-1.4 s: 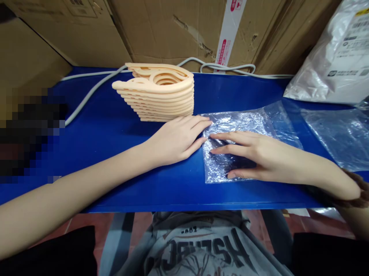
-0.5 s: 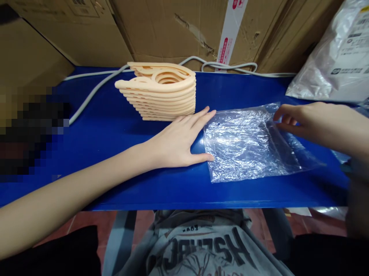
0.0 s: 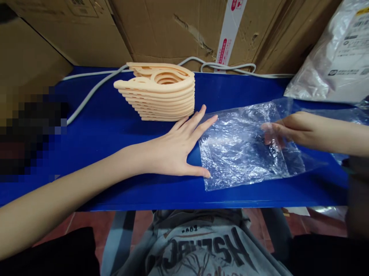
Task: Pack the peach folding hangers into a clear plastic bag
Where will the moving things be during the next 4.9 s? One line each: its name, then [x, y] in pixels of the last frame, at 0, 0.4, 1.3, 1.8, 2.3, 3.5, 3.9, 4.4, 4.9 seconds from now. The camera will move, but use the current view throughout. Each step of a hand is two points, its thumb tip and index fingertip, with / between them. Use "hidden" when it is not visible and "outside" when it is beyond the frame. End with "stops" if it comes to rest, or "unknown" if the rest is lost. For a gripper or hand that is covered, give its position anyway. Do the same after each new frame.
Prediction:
clear plastic bag: [254, 144] [252, 151] [248, 145] [244, 141] stops
peach folding hanger: [157, 77] [157, 77] [157, 77] [158, 77] [159, 74] [229, 148] [225, 138] [260, 131] [287, 125]
left hand: [210, 177]/[216, 116] [208, 192]/[225, 115] [204, 129]/[219, 77] [173, 77]/[145, 51] [173, 84]/[149, 55] [216, 172]/[229, 117] [222, 164]/[216, 115] [214, 176]/[226, 109] [213, 176]/[221, 114]
right hand: [261, 128]/[270, 145] [256, 160]/[231, 128] [262, 145]/[253, 127] [261, 143]/[256, 125] [277, 116]/[269, 116] [239, 146]/[243, 156] [228, 164]/[219, 109] unknown

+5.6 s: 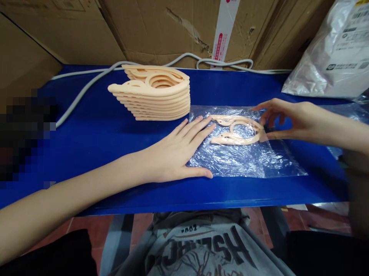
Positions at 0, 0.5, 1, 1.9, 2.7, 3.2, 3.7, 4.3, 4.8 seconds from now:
peach folding hanger: [236, 130] [220, 126] [220, 125] [218, 124] [220, 121] stops
peach folding hanger: [152, 79] [152, 79] [152, 79] [152, 79] [156, 80] [183, 112] [211, 138] [220, 129] [248, 129]
left hand: [214, 177]/[215, 125] [212, 164]/[209, 141] [204, 143]/[200, 142] [161, 81]/[154, 30] [180, 104]/[157, 62] [206, 148]/[188, 88] [227, 166]/[222, 116] [209, 146]/[216, 108] [217, 150]/[224, 108]
right hand: [259, 136]/[251, 112] [246, 129]/[241, 106] [241, 133]/[233, 108] [242, 132]/[232, 101] [244, 130]/[237, 92] [247, 124]/[242, 88] [239, 150]/[228, 103] [243, 135]/[230, 112] [250, 152]/[239, 95]

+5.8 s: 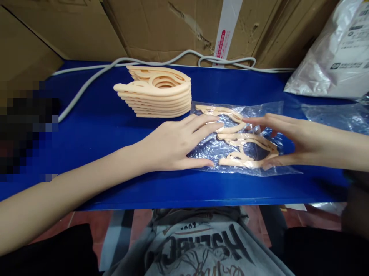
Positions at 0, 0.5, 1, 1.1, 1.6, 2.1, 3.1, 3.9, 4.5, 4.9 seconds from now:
peach folding hanger: [247, 150] [223, 150] [218, 149] stops
peach folding hanger: [155, 78] [155, 78] [155, 78] [155, 78] [155, 78] [155, 78] [155, 78] [166, 83] [220, 137] [225, 129]
left hand: [212, 162]/[219, 126] [211, 160]/[218, 124] [211, 159]/[218, 125] [210, 160]/[219, 124] [207, 157]/[217, 118] [206, 157]/[217, 121] [189, 103]/[187, 50] [186, 116]/[165, 61] [219, 158]/[228, 116] [211, 144]/[227, 105]
right hand: [261, 163]/[240, 120] [253, 161]/[231, 121] [249, 152]/[229, 119] [253, 141]/[234, 114] [246, 144]/[242, 91] [242, 151]/[230, 102] [260, 122]/[247, 119] [253, 122]/[244, 113] [238, 142]/[247, 151] [246, 130]/[251, 138]

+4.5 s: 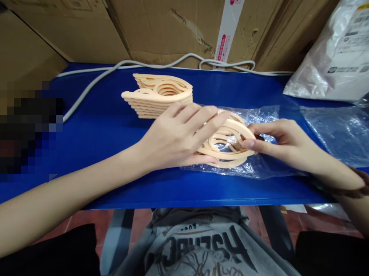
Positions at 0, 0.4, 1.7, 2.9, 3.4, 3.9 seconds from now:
peach folding hanger: [220, 138] [225, 130] [289, 134] [231, 123] [221, 122] [223, 125]
left hand: [220, 159]/[228, 118] [211, 145]/[227, 108] [211, 143]/[211, 138] [193, 128]/[178, 135] [188, 131]/[183, 132] [196, 135]/[190, 136]
right hand: [238, 143]/[246, 152] [246, 131]/[251, 139] [292, 126]/[286, 119] [249, 135]/[257, 119] [242, 131]/[252, 117] [245, 134]/[255, 119]

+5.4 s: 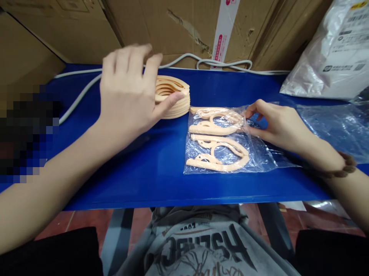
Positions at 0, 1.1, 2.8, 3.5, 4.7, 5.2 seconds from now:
peach folding hanger: [164, 87] [220, 137] [285, 137] [252, 153] [229, 152] [221, 152]
left hand: [179, 87]/[159, 58] [220, 151]/[219, 118] [194, 160]/[179, 160] [181, 163]/[182, 165] [186, 171]/[177, 171] [189, 171]/[178, 170]
right hand: [240, 127]/[247, 119] [241, 133]/[256, 125] [289, 146]/[280, 121] [264, 165]/[257, 140] [256, 160]/[243, 143] [252, 158]/[233, 142]

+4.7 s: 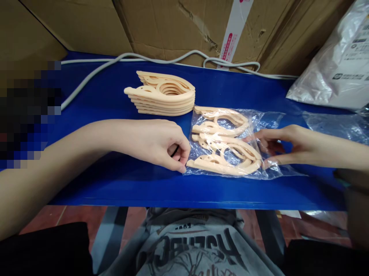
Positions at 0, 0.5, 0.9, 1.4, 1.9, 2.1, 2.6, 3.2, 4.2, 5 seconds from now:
peach folding hanger: [232, 155] [223, 154] stops
peach folding hanger: [161, 85] [161, 85] [161, 85] [161, 85] [166, 88] [165, 87] [208, 135] [231, 145] [252, 129] hidden
left hand: [186, 172]/[176, 171] [189, 172]/[178, 170] [185, 170]/[178, 171] [194, 85]/[174, 68] [180, 103]/[166, 60] [182, 100]/[165, 67] [217, 167]/[212, 107] [225, 169]/[228, 115] [220, 149]/[212, 111] [207, 129]/[210, 110]
right hand: [260, 165]/[246, 147] [255, 163]/[236, 145] unknown

